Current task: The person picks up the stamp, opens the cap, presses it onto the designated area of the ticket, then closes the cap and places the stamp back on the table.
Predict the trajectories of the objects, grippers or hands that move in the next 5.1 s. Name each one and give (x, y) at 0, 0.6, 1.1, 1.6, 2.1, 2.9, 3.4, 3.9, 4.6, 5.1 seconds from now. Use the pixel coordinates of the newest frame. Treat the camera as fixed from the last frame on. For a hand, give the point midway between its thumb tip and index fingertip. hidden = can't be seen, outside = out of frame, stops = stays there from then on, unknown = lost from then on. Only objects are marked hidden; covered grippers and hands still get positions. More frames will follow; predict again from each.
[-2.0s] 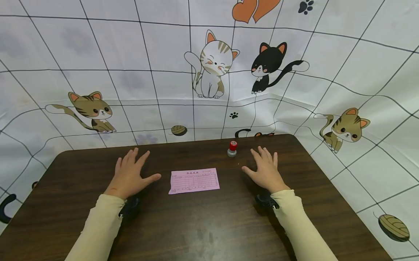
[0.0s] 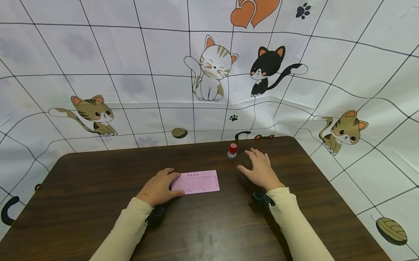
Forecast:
right hand: (239, 158) (238, 159) (236, 158) (240, 156) (241, 155) (241, 156) (235, 150) (231, 147) (230, 148) (228, 145)

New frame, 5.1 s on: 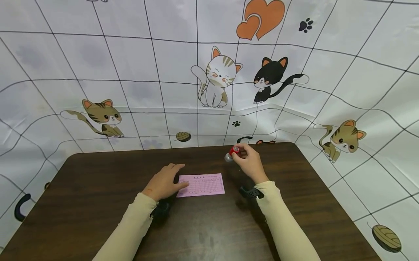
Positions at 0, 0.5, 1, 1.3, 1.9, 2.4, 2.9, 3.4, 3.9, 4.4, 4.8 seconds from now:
red and grey stamp: (232, 153) (223, 154) (215, 156) (209, 161) (201, 165) (201, 166) stops
round translucent stamp cap: (228, 158) (217, 156) (205, 157) (200, 161) (191, 167) (190, 167) (192, 167) stops
left hand: (184, 174) (187, 167) (190, 165) (191, 165) (193, 168) stops
right hand: (231, 150) (224, 152) (215, 156) (210, 161) (203, 166) stops

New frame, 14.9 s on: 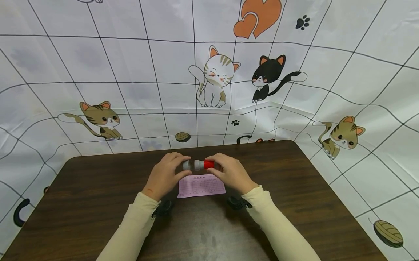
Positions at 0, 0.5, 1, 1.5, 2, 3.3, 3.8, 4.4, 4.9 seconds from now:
red and grey stamp: (204, 165) (210, 162) (213, 163) (214, 163) (214, 163) (215, 162) (215, 161) (220, 157) (222, 154)
round translucent stamp cap: (187, 165) (178, 163) (171, 169) (166, 171) stops
left hand: (189, 165) (178, 163) (171, 169) (165, 171) (163, 171) (187, 186) (191, 183) (190, 181) (189, 180)
right hand: (205, 165) (210, 163) (213, 164) (213, 164) (214, 164) (215, 163) (215, 163) (220, 159) (221, 156)

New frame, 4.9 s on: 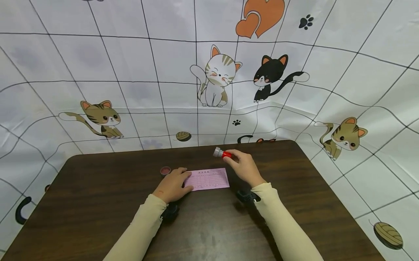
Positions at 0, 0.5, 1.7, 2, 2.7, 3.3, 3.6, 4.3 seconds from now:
red and grey stamp: (223, 154) (223, 156) (224, 160) (222, 160) (224, 160) (222, 163) (222, 166) (221, 171)
right hand: (222, 156) (222, 156) (220, 157) (220, 158) (218, 158) (218, 161) (217, 164) (215, 170)

